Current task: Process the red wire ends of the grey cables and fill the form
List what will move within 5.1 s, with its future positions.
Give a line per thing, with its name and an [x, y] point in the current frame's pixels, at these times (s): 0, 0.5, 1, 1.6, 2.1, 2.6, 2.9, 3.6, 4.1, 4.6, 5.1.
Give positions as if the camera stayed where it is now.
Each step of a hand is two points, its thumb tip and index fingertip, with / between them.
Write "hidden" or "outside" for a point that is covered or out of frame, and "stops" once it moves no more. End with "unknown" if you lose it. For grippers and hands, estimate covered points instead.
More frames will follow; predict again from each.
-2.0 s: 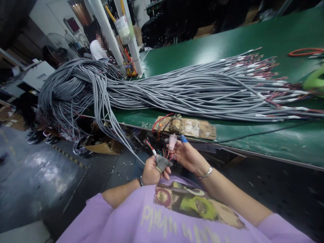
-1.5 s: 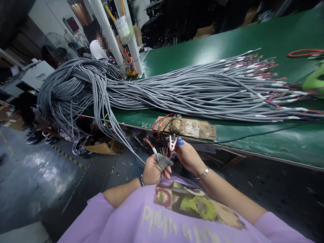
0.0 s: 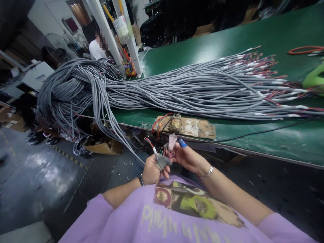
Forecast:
grey cables with red wire ends: [156, 155] [157, 156] [165, 159] [157, 154] [156, 155] [157, 155] [154, 155] [161, 151] [160, 152] [159, 158] [162, 156]
left hand: [169, 156]/[166, 162] [169, 158]/[166, 163] [179, 169]/[172, 171] [168, 156]/[165, 161] [166, 156]/[164, 160] [167, 157]/[164, 160] [165, 157]/[163, 161] [174, 156]/[171, 162] [174, 159]/[170, 164] [171, 159]/[169, 165] [175, 159]/[169, 164]
right hand: [178, 142]/[168, 148] [174, 155]/[172, 158] [166, 160]/[169, 162] [169, 156]/[173, 159] [175, 154]/[178, 159] [167, 157]/[171, 159] [177, 149]/[174, 153] [173, 137]/[169, 142] [175, 133]/[169, 141] [173, 136]/[168, 142] [172, 135]/[169, 139]

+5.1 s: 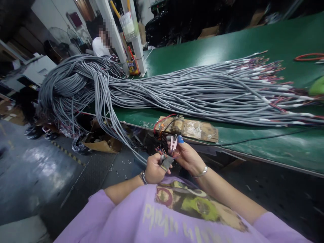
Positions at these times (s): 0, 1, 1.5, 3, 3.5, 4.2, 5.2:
left hand: [176, 160]/[169, 164] [177, 163]/[168, 166] [171, 159]/[165, 163] [178, 167]/[169, 170] [172, 159]/[168, 166] [177, 156]/[172, 164] [181, 165]/[173, 169]
right hand: [173, 136]/[170, 140] [180, 134]/[170, 141] [178, 139]/[170, 144] [168, 159]/[169, 158] [177, 146]/[175, 152] [176, 137]/[172, 143] [181, 152]/[177, 156]

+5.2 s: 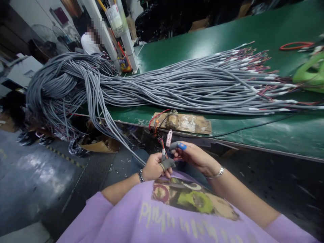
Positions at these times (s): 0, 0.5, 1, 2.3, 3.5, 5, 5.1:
grey cables with red wire ends: [164, 153] [161, 155] [153, 152] [158, 153] [157, 154] stops
left hand: [177, 159]/[170, 164] [171, 159]/[166, 164] [164, 154]/[163, 160] [170, 154]/[167, 158] [171, 155]/[165, 158] [166, 154]/[162, 160] [165, 154]/[162, 159]
right hand: [176, 147]/[174, 151] [164, 152]/[167, 155] [165, 149]/[165, 152] [172, 132]/[171, 142] [170, 131]/[165, 137] stops

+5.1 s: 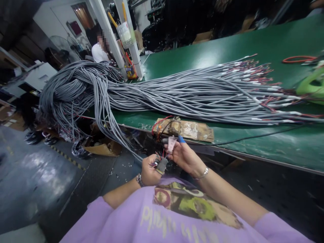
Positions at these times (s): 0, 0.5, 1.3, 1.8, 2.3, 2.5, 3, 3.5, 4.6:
grey cables with red wire ends: [157, 160] [161, 165] [161, 167] [148, 155] [165, 167] [166, 165] [167, 163] [165, 161] [170, 161]
left hand: [167, 160]/[164, 165] [166, 160]/[166, 159] [170, 164]/[164, 167] [158, 153]/[161, 160] [170, 173]/[165, 176] [175, 172]/[171, 170] [175, 166]/[170, 170] [170, 160]/[166, 164] [175, 163]/[171, 166]
right hand: [174, 136]/[168, 141] [172, 138]/[170, 143] [173, 137]/[168, 141] [174, 145]/[172, 149] [168, 162]/[170, 160] [168, 163]/[172, 163] [169, 160]/[174, 162] [169, 160]/[173, 163] [172, 140]/[173, 148]

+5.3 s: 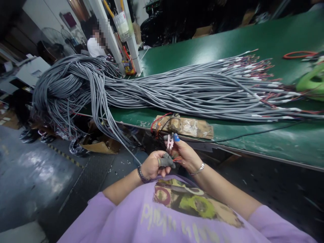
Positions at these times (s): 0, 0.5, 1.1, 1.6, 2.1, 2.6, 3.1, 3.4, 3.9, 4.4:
grey cables with red wire ends: [170, 157] [168, 160] [167, 156] [167, 157] [167, 156] [167, 155] [167, 157] [168, 159] [167, 160] [162, 156]
left hand: [175, 161]/[170, 163] [174, 162]/[168, 166] [171, 156]/[168, 161] [170, 157]/[167, 162] [172, 158]/[167, 162] [169, 156]/[167, 160] [171, 159]/[167, 163] [172, 161]/[167, 166] [177, 165]/[169, 168] [167, 155]/[165, 159]
right hand: [170, 133]/[167, 140] [172, 136]/[167, 141] [171, 135]/[167, 140] [174, 134]/[168, 138] [173, 135]/[168, 141] [173, 138]/[168, 139] [179, 140]/[168, 145] [173, 160]/[170, 157] [167, 158]/[171, 160] [168, 159]/[173, 162]

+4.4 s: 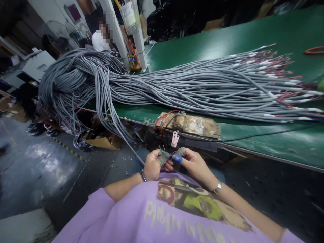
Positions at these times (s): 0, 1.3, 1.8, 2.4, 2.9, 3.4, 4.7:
left hand: [170, 153]/[168, 157] [176, 155]/[171, 159] [176, 155]/[170, 160] [170, 153]/[167, 158] [174, 149]/[168, 155] [171, 149]/[166, 155] [178, 160]/[170, 164]
right hand: [172, 156]/[176, 159] [177, 134]/[172, 142] [180, 131]/[170, 139] [179, 139]/[173, 146] [177, 132]/[171, 140] [175, 132]/[171, 137] [172, 153]/[174, 154]

